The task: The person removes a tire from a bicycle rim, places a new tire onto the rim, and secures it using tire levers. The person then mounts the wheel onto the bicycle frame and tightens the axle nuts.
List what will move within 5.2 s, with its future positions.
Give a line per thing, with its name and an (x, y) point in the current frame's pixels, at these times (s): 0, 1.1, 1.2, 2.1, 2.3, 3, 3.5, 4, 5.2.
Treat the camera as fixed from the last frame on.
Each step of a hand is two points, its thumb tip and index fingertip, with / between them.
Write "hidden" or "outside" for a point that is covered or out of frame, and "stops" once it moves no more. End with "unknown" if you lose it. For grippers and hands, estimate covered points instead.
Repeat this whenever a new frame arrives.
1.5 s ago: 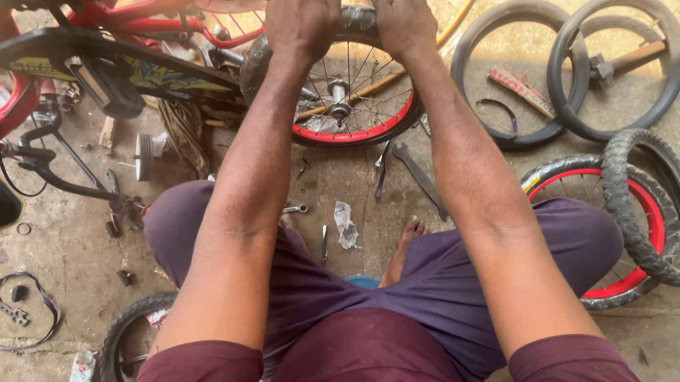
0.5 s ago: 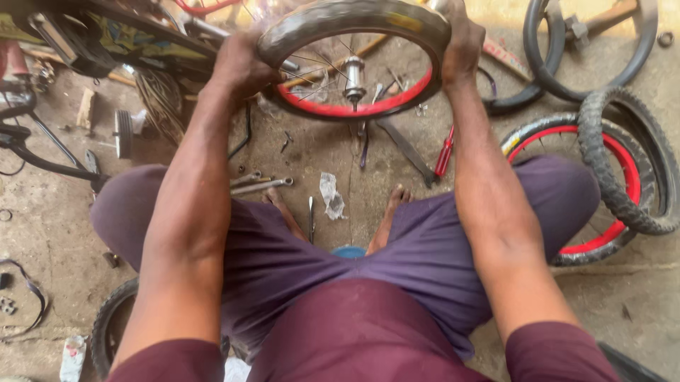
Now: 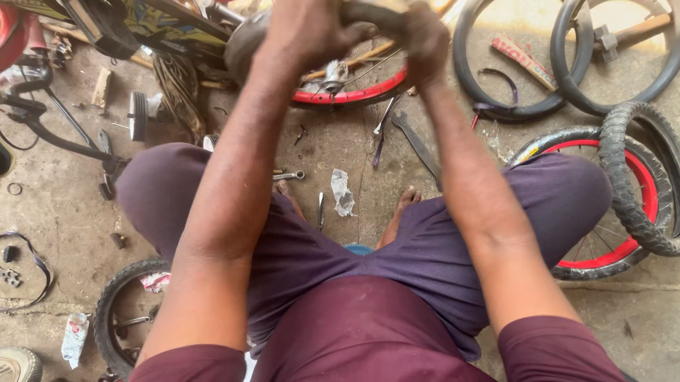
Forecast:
red-rimmed bicycle wheel with black tire: (331, 55) (335, 59) (344, 53) (345, 52) (370, 53) (364, 78) (343, 84) (343, 76) (358, 78)
right hand: (409, 9)/(405, 17) outside/(412, 5) outside/(433, 16) outside/(409, 6) outside (400, 95)/(399, 102) (378, 103)/(379, 100) (406, 100)/(406, 92) (390, 90)/(387, 84)

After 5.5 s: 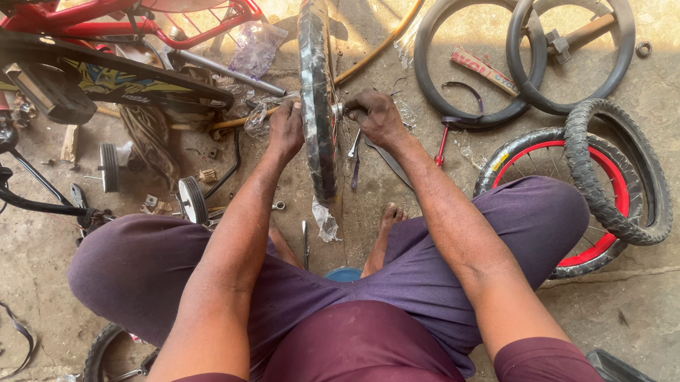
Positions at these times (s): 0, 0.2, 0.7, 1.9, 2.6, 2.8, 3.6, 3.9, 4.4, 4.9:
red-rimmed bicycle wheel with black tire: (318, 104) (311, 107) (315, 112) (323, 108) (273, 136) (222, 149) (90, 166) (79, 185) outside outside
red children's bicycle frame with basket: (69, 66) (69, 66) (69, 66) (69, 66) (69, 66) (69, 66) (69, 66) (29, 32) outside outside
left hand: (297, 99)/(303, 113) (300, 104)/(304, 116) (301, 109)/(309, 115) (300, 104)/(307, 121) (264, 115)/(240, 100) (207, 137)/(183, 110) (88, 172)/(70, 120) outside outside outside
right hand: (351, 112)/(347, 112) (347, 114)/(344, 112) (345, 116)/(348, 120) (347, 105)/(342, 99) (306, 131)/(304, 130) (259, 147)/(261, 147) (145, 135)/(88, 106) (121, 142)/(79, 110) (116, 38)/outside outside

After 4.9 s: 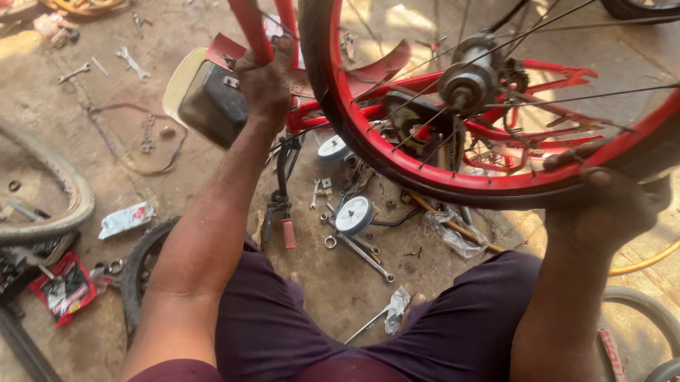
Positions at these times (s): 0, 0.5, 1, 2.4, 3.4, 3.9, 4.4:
red-rimmed bicycle wheel with black tire: (478, 64) (518, 25) outside outside (289, 4) (342, 85) hidden
red children's bicycle frame with basket: (393, 106) (440, 144) stops
white training wheel with black bracket: (354, 215) (354, 215) (354, 215) (354, 215) (354, 215) (354, 215) (371, 203)
left hand: (287, 37)/(291, 57) (270, 81)/(275, 68) (209, 46)/(221, 67) (194, 30)/(196, 38) (209, 29)/(220, 35) (277, 51)/(275, 55) unknown
right hand: (597, 179)/(614, 146) (654, 110)/(663, 81) (512, 12)/outside outside outside (436, 125)/(464, 140) (381, 206)/(394, 210)

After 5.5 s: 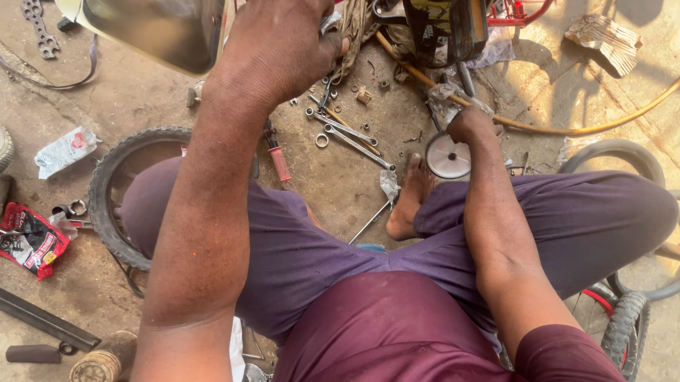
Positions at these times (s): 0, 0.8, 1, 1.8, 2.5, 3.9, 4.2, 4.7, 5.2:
white training wheel with black bracket: (449, 155) (465, 125) stops
left hand: (340, 42)/(326, 7) (324, 48)/(311, 30) (331, 53)/(315, 32) (334, 56)/(325, 32) (334, 53)/(327, 34) (340, 52)/(323, 31) (328, 48)/(314, 30) (320, 48)/(306, 53) (300, 47)/(348, 49)
right hand: (449, 129)/(449, 117) (344, 108)/(345, 104) (337, 108)/(339, 103) (338, 99)/(344, 96) (315, 118)/(329, 103) (348, 98)/(349, 100) (347, 114)/(345, 108) (335, 135)/(335, 129) (338, 101)/(320, 85)

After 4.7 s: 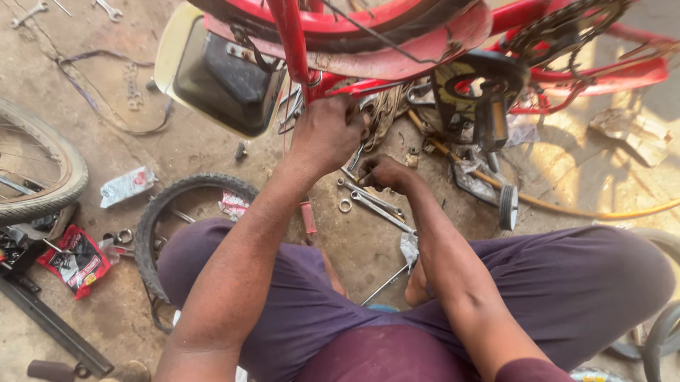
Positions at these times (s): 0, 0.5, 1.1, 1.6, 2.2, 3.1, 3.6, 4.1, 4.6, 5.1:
handful of axle nuts and washers: (364, 178) (362, 167) (357, 138) (343, 120) hidden hidden hidden hidden hidden hidden
left hand: (365, 116)/(352, 118) (349, 114)/(387, 120) (295, 100)/(370, 89) (298, 59)/(332, 79) (263, 2)/(276, 1) (278, 14)/outside (275, 13)/outside (269, 18)/(274, 1) (201, 3)/(216, 4) outside
right hand: (362, 184)/(363, 178) (375, 159)/(361, 146) (367, 152)/(357, 126) (336, 67)/(342, 45) outside outside outside outside outside (268, 15)/(277, 11)

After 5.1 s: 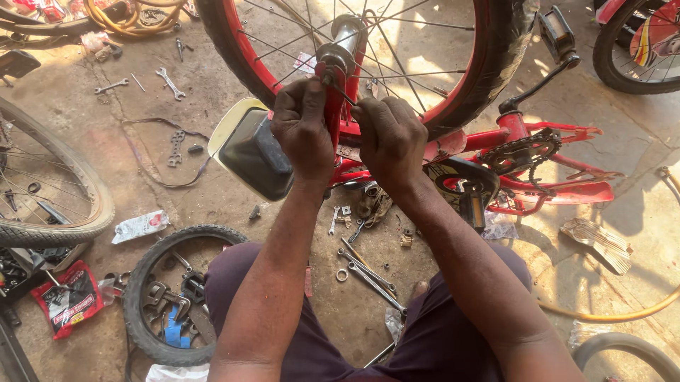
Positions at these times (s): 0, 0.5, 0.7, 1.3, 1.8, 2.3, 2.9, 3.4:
handful of axle nuts and washers: hidden (324, 154) (341, 160) (348, 166) (350, 162) hidden hidden hidden
left hand: (310, 90)/(315, 90) (290, 113)/(321, 121) (288, 133)/(344, 130) (298, 130)/(363, 124) (308, 130)/(368, 127) (322, 128)/(342, 141) (352, 91)/(345, 90) (355, 96)/(345, 101)
right hand: (358, 107)/(364, 106) (367, 131)/(376, 119) (363, 165)/(361, 152) (356, 179)/(348, 161) (359, 172)/(354, 153) (367, 145)/(365, 131) (344, 94)/(342, 73) (332, 103)/(327, 77)

